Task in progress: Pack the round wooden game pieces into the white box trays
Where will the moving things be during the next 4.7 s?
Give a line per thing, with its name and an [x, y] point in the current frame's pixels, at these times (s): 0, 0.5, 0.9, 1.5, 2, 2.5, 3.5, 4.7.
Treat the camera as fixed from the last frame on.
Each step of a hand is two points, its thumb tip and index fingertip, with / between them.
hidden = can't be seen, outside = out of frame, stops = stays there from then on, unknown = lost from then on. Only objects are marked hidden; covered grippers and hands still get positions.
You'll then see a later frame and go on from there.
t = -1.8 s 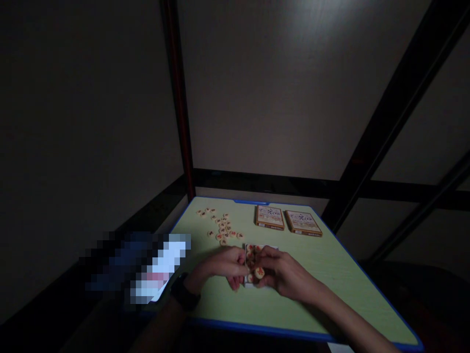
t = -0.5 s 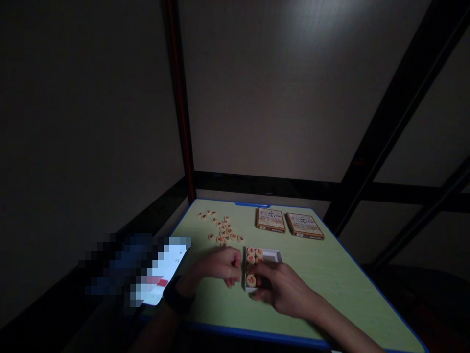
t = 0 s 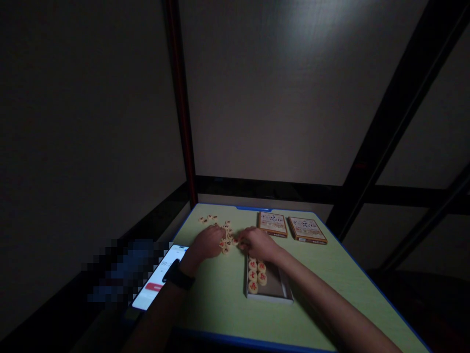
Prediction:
round wooden piece with red character: hidden hidden [236, 245] [269, 273] [274, 286] [271, 289] [263, 292] hidden
round wooden piece with red character: hidden [232, 234] [250, 237] hidden hidden hidden hidden [264, 286]
left hand: [216, 246]/[224, 241] [220, 245]/[225, 243] [236, 249]/[241, 244] [266, 283]/[271, 267] [256, 258]/[255, 251] [246, 258]/[245, 256] [247, 263]/[248, 260] [248, 264]/[248, 262]
right hand: [244, 247]/[239, 245] [238, 242]/[233, 237] [246, 237]/[244, 234] [273, 267]/[278, 277] [276, 287]/[284, 296] [275, 287]/[281, 293] unknown

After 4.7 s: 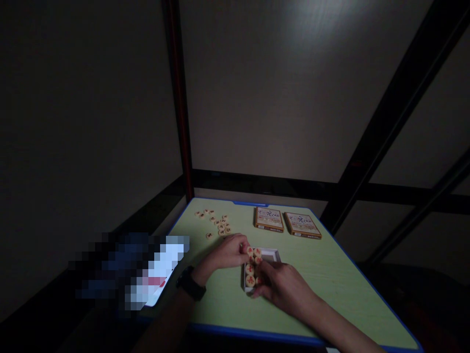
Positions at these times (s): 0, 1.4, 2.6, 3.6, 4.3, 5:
round wooden piece with black character: hidden [239, 237] [260, 238] [264, 256] [265, 255] hidden
round wooden piece with black character: hidden hidden hidden hidden [239, 231] [258, 246]
left hand: [244, 258]/[245, 256] [224, 240]/[218, 229] [215, 231]/[220, 230] [222, 230]/[223, 228] [238, 235]/[241, 230] [256, 246]/[257, 243]
right hand: [254, 293]/[251, 269] [266, 228]/[264, 231] [266, 243]/[256, 241] [269, 259]/[264, 259] [268, 254]/[262, 248] [261, 249]/[257, 249]

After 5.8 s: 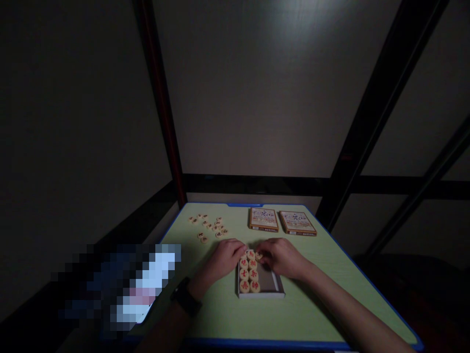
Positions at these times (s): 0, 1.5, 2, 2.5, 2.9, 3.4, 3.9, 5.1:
left hand: [244, 247]/[245, 257] [210, 240]/[208, 236] [216, 240]/[212, 235] [211, 238]/[212, 235] [211, 233]/[211, 236] [209, 234]/[210, 234] [210, 234]/[210, 235] [249, 218]/[249, 221]
right hand: [263, 259]/[257, 256] [269, 250]/[262, 252] [208, 217]/[203, 215] [197, 223]/[194, 222] [215, 223]/[211, 225] [226, 227]/[216, 225] [218, 225]/[213, 226] [252, 225]/[248, 219]

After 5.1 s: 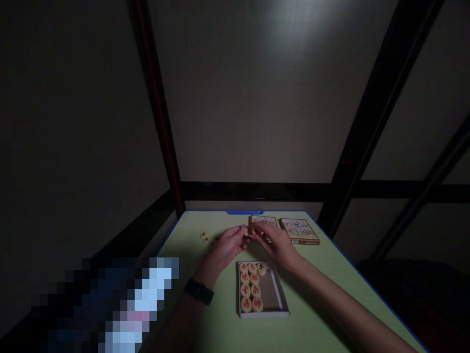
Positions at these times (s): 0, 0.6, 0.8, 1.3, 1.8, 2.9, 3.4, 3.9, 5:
round wooden piece with black character: [250, 232] [256, 244] [256, 241] [268, 270] [269, 269] hidden hidden hidden hidden
round wooden piece with black character: [245, 232] [251, 243] [251, 244] [250, 241] [250, 241] [253, 245] [259, 249] [269, 268] [270, 269]
left hand: [249, 229]/[250, 231] [254, 244]/[257, 245] [254, 244]/[256, 245] [253, 240]/[253, 241] [253, 241]/[253, 243] [256, 244]/[256, 246] [261, 247]/[261, 248] [250, 236]/[250, 241] [204, 258]/[205, 251]
right hand: [253, 236]/[249, 229] [253, 249]/[251, 241] [255, 247]/[254, 240] [272, 272]/[270, 271] [270, 274]/[269, 271] [272, 267]/[270, 267] [263, 254]/[262, 251] [274, 270]/[271, 269] [275, 257]/[269, 257]

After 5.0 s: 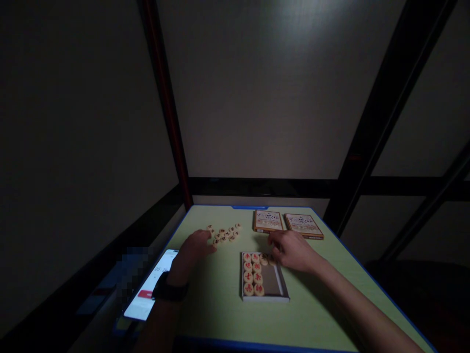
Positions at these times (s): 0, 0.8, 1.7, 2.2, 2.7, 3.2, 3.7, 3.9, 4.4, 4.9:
round wooden piece with black character: hidden hidden hidden hidden [236, 220] [263, 233] [267, 255] [268, 268] stops
round wooden piece with black character: hidden hidden hidden hidden hidden [257, 231] [247, 233] [248, 235] [250, 236] [256, 241]
left hand: [210, 248]/[211, 242] [222, 240]/[223, 238] [204, 232]/[205, 233] [210, 225]/[210, 225] [234, 222]/[236, 220] [260, 236]/[256, 229] [252, 236]/[250, 230] [251, 239]/[251, 233] [253, 241]/[253, 234] [264, 249]/[257, 239]
right hand: [278, 249]/[272, 249] [274, 249]/[271, 250] [274, 247]/[271, 250] [275, 247]/[271, 249] [272, 243]/[259, 231] [263, 238]/[257, 227] [266, 265]/[262, 254] [274, 277]/[268, 278] [272, 271]/[266, 270] [268, 250]/[255, 238]

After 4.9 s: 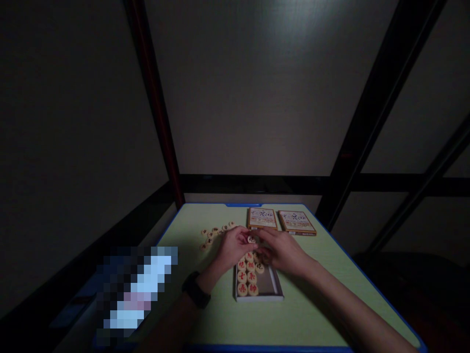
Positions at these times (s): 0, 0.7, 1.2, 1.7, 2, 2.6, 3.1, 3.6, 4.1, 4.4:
round wooden piece with black character: [250, 239] [261, 265] stops
left hand: [258, 247]/[251, 237] [246, 226]/[251, 235] [244, 229]/[249, 240] [247, 234]/[250, 248] [248, 234]/[250, 248] [206, 225]/[207, 229] [208, 222]/[212, 229] [211, 223]/[214, 231] [216, 225]/[218, 234] [216, 225]/[218, 234]
right hand: [262, 248]/[249, 236] [267, 270]/[262, 273] [265, 272]/[259, 267] [267, 269]/[259, 265] [264, 270]/[258, 265] [257, 238]/[254, 239] [234, 230]/[227, 233] [236, 227]/[229, 230] [236, 228]/[230, 231] [230, 231]/[221, 230]

